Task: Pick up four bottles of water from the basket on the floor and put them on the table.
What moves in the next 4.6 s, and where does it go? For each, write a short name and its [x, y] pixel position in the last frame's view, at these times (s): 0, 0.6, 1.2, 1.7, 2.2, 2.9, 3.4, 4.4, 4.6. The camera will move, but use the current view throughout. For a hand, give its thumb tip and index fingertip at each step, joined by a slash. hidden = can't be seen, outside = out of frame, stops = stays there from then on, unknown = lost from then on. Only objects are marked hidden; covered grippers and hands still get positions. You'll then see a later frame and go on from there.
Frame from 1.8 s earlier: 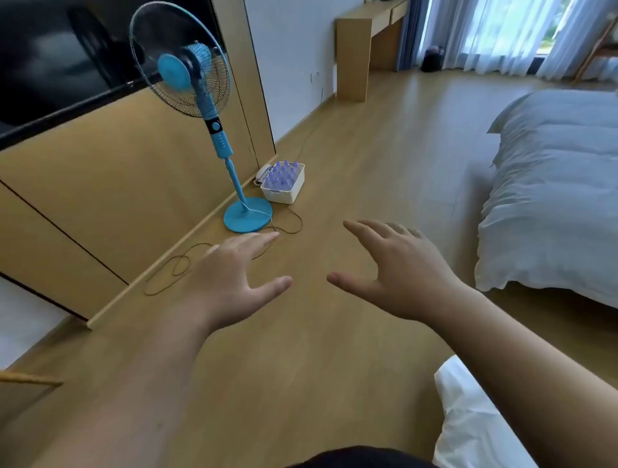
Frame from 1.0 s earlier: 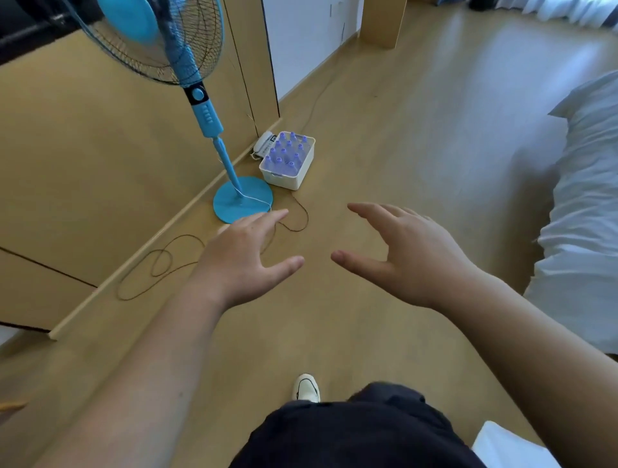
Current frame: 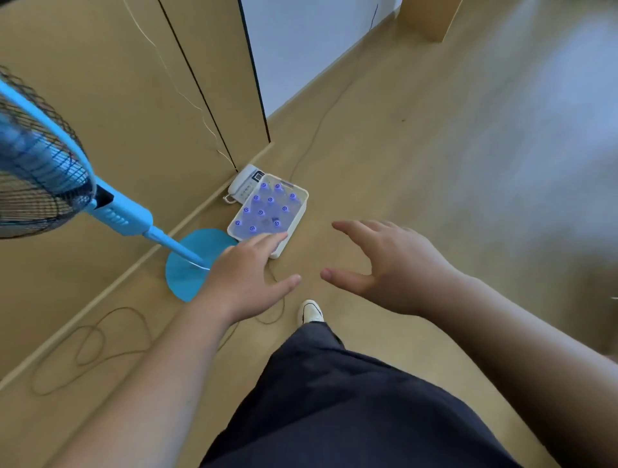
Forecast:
clear water bottle with purple cap: hidden [283, 154] [275, 200] [271, 221] [308, 135] outside outside outside outside
clear water bottle with purple cap: hidden [278, 222] [278, 222] [279, 219] [283, 164] outside outside outside outside
clear water bottle with purple cap: hidden [285, 206] [285, 206] [286, 210] [292, 152] outside outside outside outside
clear water bottle with purple cap: hidden [300, 130] [294, 175] [292, 196] [340, 118] outside outside outside outside
left hand: [303, 274]/[289, 228] [316, 180]/[293, 173] [285, 223]/[269, 218] [283, 218]/[273, 223] [289, 161]/[277, 163] outside outside outside outside
right hand: [320, 272]/[329, 220] [311, 151]/[302, 150] [288, 208]/[277, 200] [289, 214]/[288, 207] [298, 155]/[300, 145] outside outside outside outside

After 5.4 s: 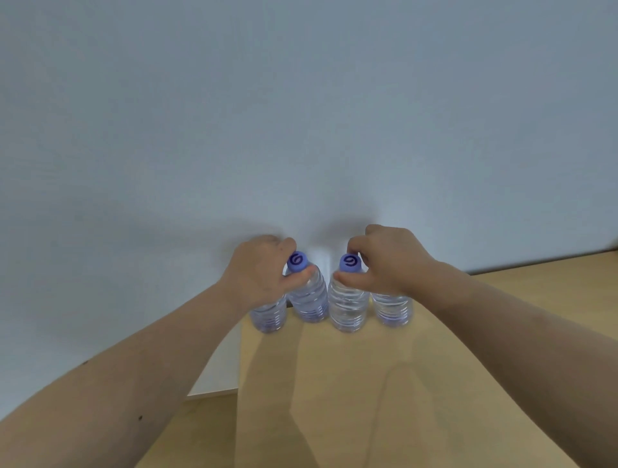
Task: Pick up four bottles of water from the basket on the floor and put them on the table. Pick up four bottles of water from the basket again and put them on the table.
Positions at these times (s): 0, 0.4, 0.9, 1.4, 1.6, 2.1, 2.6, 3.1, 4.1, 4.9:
clear water bottle with purple cap: [268, 307] [268, 309] [263, 308] [256, 297] stops
left hand: [312, 267]/[280, 264] [311, 269]/[294, 253] [302, 270]/[288, 247] [265, 286]/[253, 253] [222, 315]/[206, 267] outside outside outside outside outside
right hand: [336, 272]/[353, 259] [335, 278]/[359, 262] [338, 264]/[366, 258] [333, 264]/[367, 236] [267, 272]/[299, 234] outside outside outside outside outside

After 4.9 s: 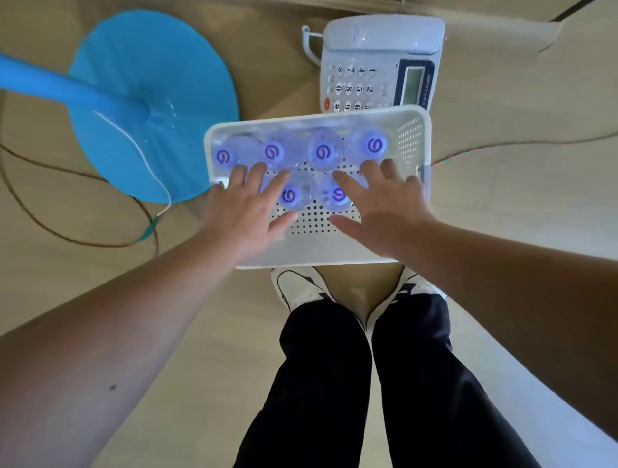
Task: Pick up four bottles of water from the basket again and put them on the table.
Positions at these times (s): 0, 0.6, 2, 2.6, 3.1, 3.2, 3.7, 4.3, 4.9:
clear water bottle with purple cap: [255, 224] [249, 196] hidden hidden hidden hidden hidden hidden hidden
left hand: [292, 213]/[278, 171] [296, 210]/[274, 197] unknown
right hand: [334, 214]/[339, 171] [337, 210]/[347, 187] unknown

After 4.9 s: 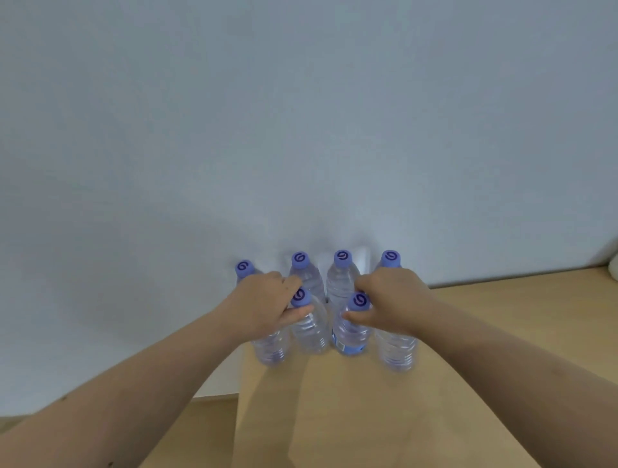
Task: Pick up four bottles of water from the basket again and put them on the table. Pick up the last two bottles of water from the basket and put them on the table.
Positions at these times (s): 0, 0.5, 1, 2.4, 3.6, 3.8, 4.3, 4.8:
clear water bottle with purple cap: [396, 344] [385, 332] [383, 336] hidden hidden hidden hidden hidden
left hand: [311, 307]/[283, 297] [310, 305]/[284, 293] [305, 313]/[286, 293] outside outside outside outside outside
right hand: [347, 307]/[371, 296] [340, 311]/[362, 291] [345, 323]/[359, 287] outside outside outside outside outside

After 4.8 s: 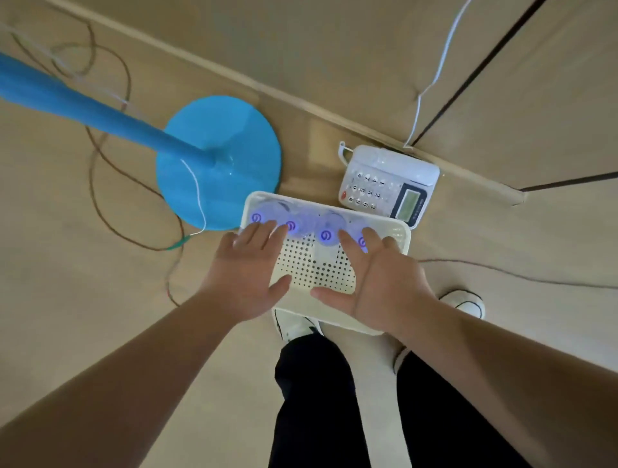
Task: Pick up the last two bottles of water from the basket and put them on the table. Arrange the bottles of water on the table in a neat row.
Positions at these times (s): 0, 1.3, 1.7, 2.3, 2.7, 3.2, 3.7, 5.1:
water bottle with purple cap and blue label: [264, 215] [258, 218] [185, 232] hidden hidden hidden hidden hidden
clear water bottle with purple cap: [297, 223] [293, 225] [240, 223] hidden hidden hidden hidden hidden
clear water bottle with purple cap: [363, 236] [364, 233] [506, 281] hidden hidden hidden hidden hidden
left hand: [288, 278]/[279, 229] [294, 236]/[272, 223] [226, 251]/[157, 233] unknown
right hand: [313, 288]/[338, 223] [317, 239]/[328, 224] [306, 256]/[324, 197] unknown

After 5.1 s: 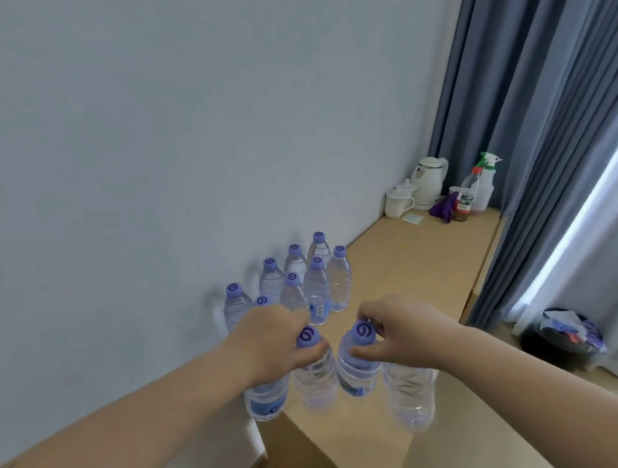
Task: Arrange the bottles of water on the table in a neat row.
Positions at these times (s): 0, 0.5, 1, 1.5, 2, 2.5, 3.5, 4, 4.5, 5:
clear water bottle with purple cap: [238, 307] [238, 307] [238, 307] [238, 307] [238, 307] [241, 308] [245, 299] stops
water bottle with purple cap and blue label: [267, 391] [311, 357] [301, 362] [302, 357] [293, 350] stops
clear water bottle with purple cap: [314, 370] [329, 328] [319, 332] stops
water bottle with purple cap and blue label: [359, 361] [350, 301] [343, 305] [338, 307] stops
clear water bottle with purple cap: [409, 391] [384, 300] [367, 297] stops
left hand: [328, 343]/[289, 338] [338, 294]/[313, 303] [327, 299]/[306, 310] [332, 299]/[299, 310] [289, 271]/[275, 289] [248, 283]/[237, 281] [248, 274]/[231, 270] [271, 299]/[261, 291] [276, 289]/[258, 284] [297, 319]/[284, 322]
right hand: [353, 345]/[370, 332] [354, 284]/[360, 269] [351, 287]/[354, 273] [348, 287]/[356, 272] [327, 250]/[326, 248] [271, 266]/[266, 257] [258, 273]/[250, 260] [288, 286]/[289, 278] [286, 292]/[274, 278] [314, 302]/[309, 297]

